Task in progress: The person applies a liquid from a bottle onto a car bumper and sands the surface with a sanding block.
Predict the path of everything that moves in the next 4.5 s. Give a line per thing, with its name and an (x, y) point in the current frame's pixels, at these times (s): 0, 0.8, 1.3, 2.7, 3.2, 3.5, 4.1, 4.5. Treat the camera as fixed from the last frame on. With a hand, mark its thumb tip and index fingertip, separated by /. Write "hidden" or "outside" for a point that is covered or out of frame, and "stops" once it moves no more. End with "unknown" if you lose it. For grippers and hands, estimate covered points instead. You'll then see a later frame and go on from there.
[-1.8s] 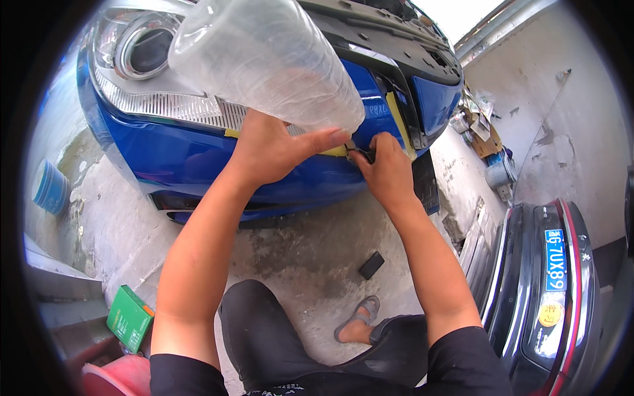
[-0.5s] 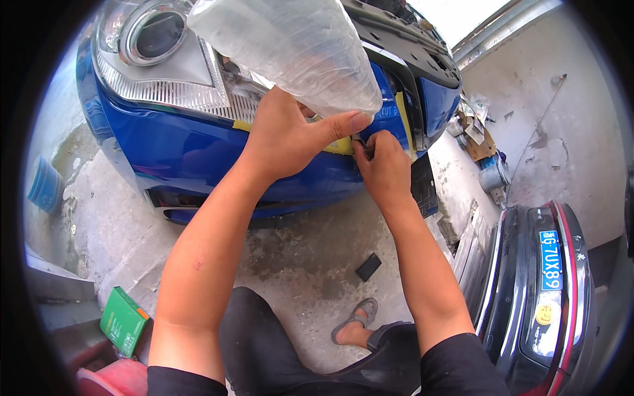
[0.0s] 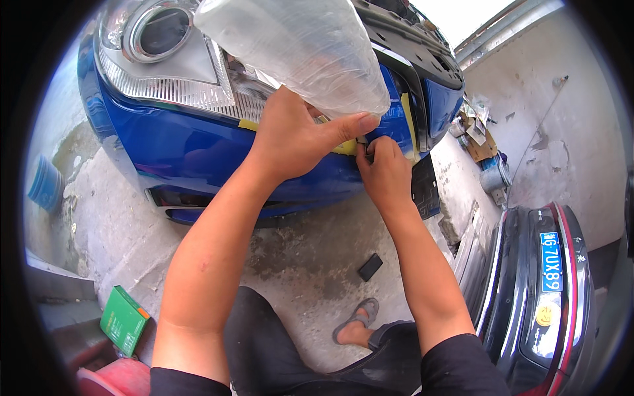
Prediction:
clear plastic water bottle: (302, 51) (299, 52) (308, 51) (300, 48) (306, 52) (315, 57) (324, 58) (322, 60)
folded black sandpaper: (366, 150) (375, 137) (378, 146) (379, 139) (378, 146) (375, 152) (379, 159) (385, 171)
left hand: (369, 125)/(352, 80) (368, 126)/(352, 84) (363, 126)/(348, 87) (364, 125)/(348, 83) (361, 125)/(348, 90) stops
right hand: (361, 146)/(373, 145) (362, 141)/(383, 142) (362, 139)/(381, 139) (367, 151)/(387, 149) (361, 144)/(384, 143) (364, 152)/(383, 152) (365, 157)/(384, 157) (372, 166)/(392, 167)

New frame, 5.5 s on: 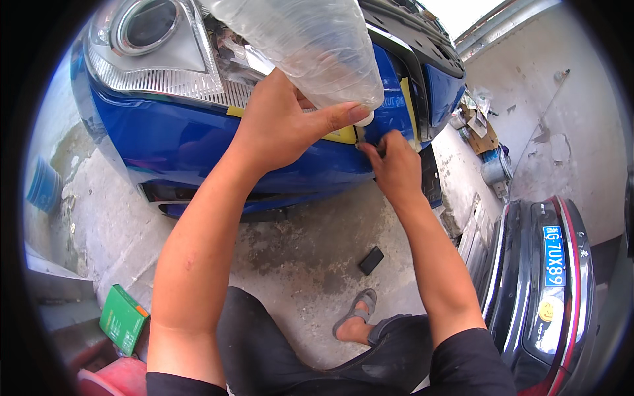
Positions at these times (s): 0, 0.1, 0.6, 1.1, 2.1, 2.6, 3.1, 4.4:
clear plastic water bottle: (305, 44) (305, 42) (305, 41) (308, 42) (319, 34) (320, 32) (308, 34) (276, 44)
folded black sandpaper: (379, 149) (376, 148) (376, 153) (383, 161) (369, 150) (367, 141) (370, 137) (371, 135)
right hand: (367, 149)/(387, 148) (362, 145)/(383, 144) (360, 149)/(383, 148) (370, 154)/(387, 157) (365, 148)/(378, 149) (363, 147)/(373, 143) (364, 138)/(376, 135) (361, 133)/(376, 136)

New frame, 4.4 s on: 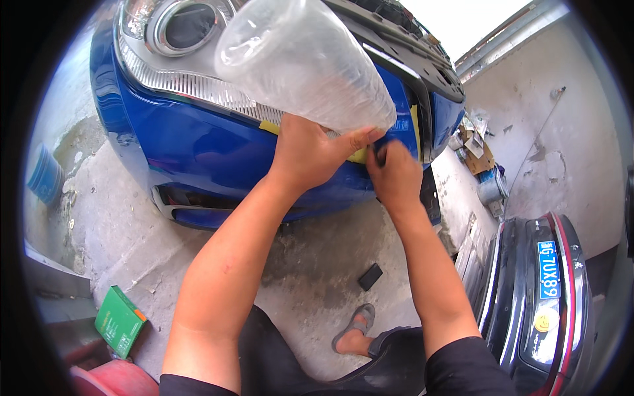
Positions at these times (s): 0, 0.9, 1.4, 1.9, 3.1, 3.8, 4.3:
clear plastic water bottle: (307, 67) (293, 72) (300, 71) (300, 71) (321, 76) (327, 82) (322, 83)
folded black sandpaper: (380, 155) (380, 143) (389, 159) (391, 147) (384, 159) (393, 178) (388, 166)
left hand: (374, 134)/(360, 100) (372, 135)/(357, 106) (373, 136)/(359, 104) (373, 134)/(359, 106) (369, 159)/(355, 116) (369, 155)/(356, 114) (368, 155)/(359, 121)
right hand: (370, 153)/(385, 157) (366, 137)/(386, 141) (375, 156)/(394, 157) (373, 145)/(395, 145) (371, 157)/(392, 160) (379, 171)/(397, 172) (374, 164)/(392, 165)

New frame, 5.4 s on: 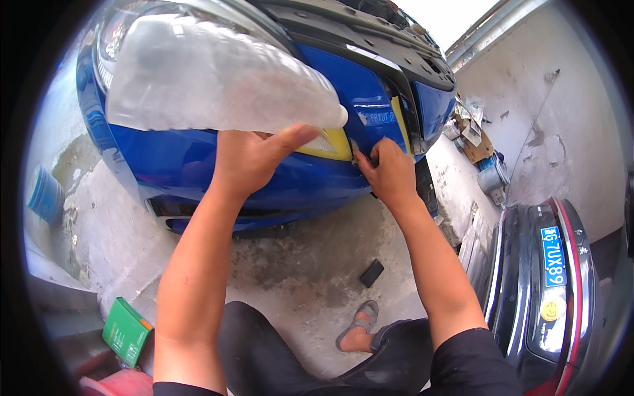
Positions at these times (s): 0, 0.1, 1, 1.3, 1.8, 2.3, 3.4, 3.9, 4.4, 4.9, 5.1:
clear plastic water bottle: (226, 79) (223, 88) (242, 84) (249, 85) (252, 86) (258, 90) (277, 76) (252, 95) (425, 145) (466, 176) (455, 184)
folded black sandpaper: (372, 160) (371, 154) (368, 167) (369, 166) (366, 168) (360, 169) (360, 170) (409, 195) (417, 197) (428, 200) (420, 204)
left hand: (314, 137)/(292, 89) (311, 138)/(291, 90) (322, 143)/(305, 99) (323, 148)/(305, 100) (324, 152)/(302, 97) (324, 152)/(315, 117) (325, 153)/(313, 109) (322, 149)/(307, 110) (376, 176)/(379, 118) (382, 185)/(357, 149) (381, 196)/(358, 163)
right hand: (357, 154)/(376, 154) (356, 148)/(376, 148) (359, 164)/(372, 163) (363, 164)/(373, 163) (357, 162)/(368, 160) (355, 170)/(363, 162) (357, 166)/(365, 162) (396, 191)/(411, 196) (380, 202)/(415, 129) (422, 189)/(453, 144) (407, 195)/(446, 153)

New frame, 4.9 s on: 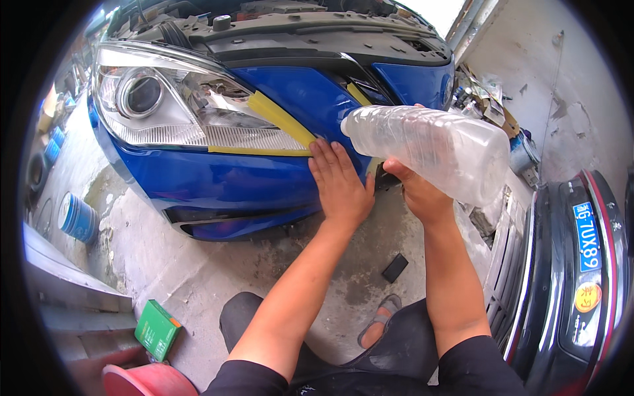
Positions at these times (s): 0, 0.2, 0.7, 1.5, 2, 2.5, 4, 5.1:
clear plastic water bottle: (431, 147) (432, 160) (439, 162) (467, 137) (446, 145) (449, 157) (241, 201) (332, 190)
folded black sandpaper: (389, 180) (393, 186) (403, 184) (426, 163) (410, 178) (413, 193) (411, 181) (377, 195)
left hand: (371, 174)/(334, 142) (375, 186)/(343, 155) (373, 186)/(343, 154) (373, 154)/(335, 131) (388, 188)/(360, 154) (373, 197)/(348, 163) (310, 208)/(271, 174) (340, 246)/(342, 193)
right hand: (378, 169)/(410, 115) (380, 179)/(412, 127) (401, 181)/(424, 137) (443, 167)/(466, 97) (427, 175)/(443, 109) (427, 191)/(448, 123) (367, 191)/(340, 162) (354, 185)/(361, 174)

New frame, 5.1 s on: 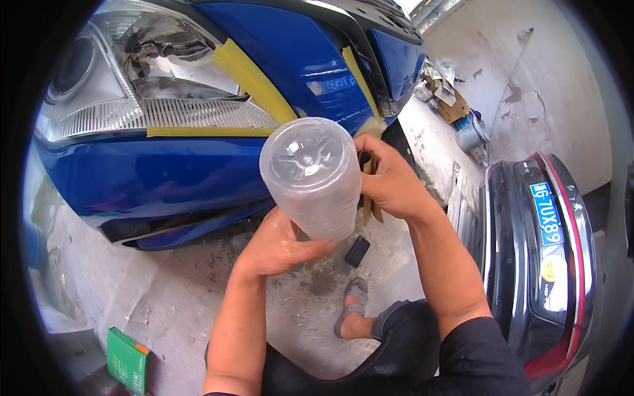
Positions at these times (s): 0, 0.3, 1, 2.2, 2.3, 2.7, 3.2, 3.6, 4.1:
clear plastic water bottle: (313, 180) (299, 177) (275, 167) (166, 165) (167, 175) (170, 195) (183, 203) (174, 110) (189, 77)
folded black sandpaper: (369, 183) (364, 202) (357, 226) (329, 147) (329, 148) (327, 146) (324, 147) (331, 155) (331, 155)
left hand: (333, 251)/(324, 182) (318, 255)/(321, 192) (312, 244)/(312, 180) (256, 199)/(213, 141) (256, 197)/(213, 141) (268, 194)/(218, 143) (277, 188)/(231, 147) (277, 145)/(245, 92) (283, 129)/(264, 87)
right hand: (342, 173)/(346, 157) (361, 177)/(354, 174) (351, 228)/(340, 208) (330, 168)/(313, 143) (329, 170)/(312, 143) (326, 173)/(312, 143) (325, 172)/(310, 144) (326, 172)/(313, 148) (325, 168)/(315, 153)

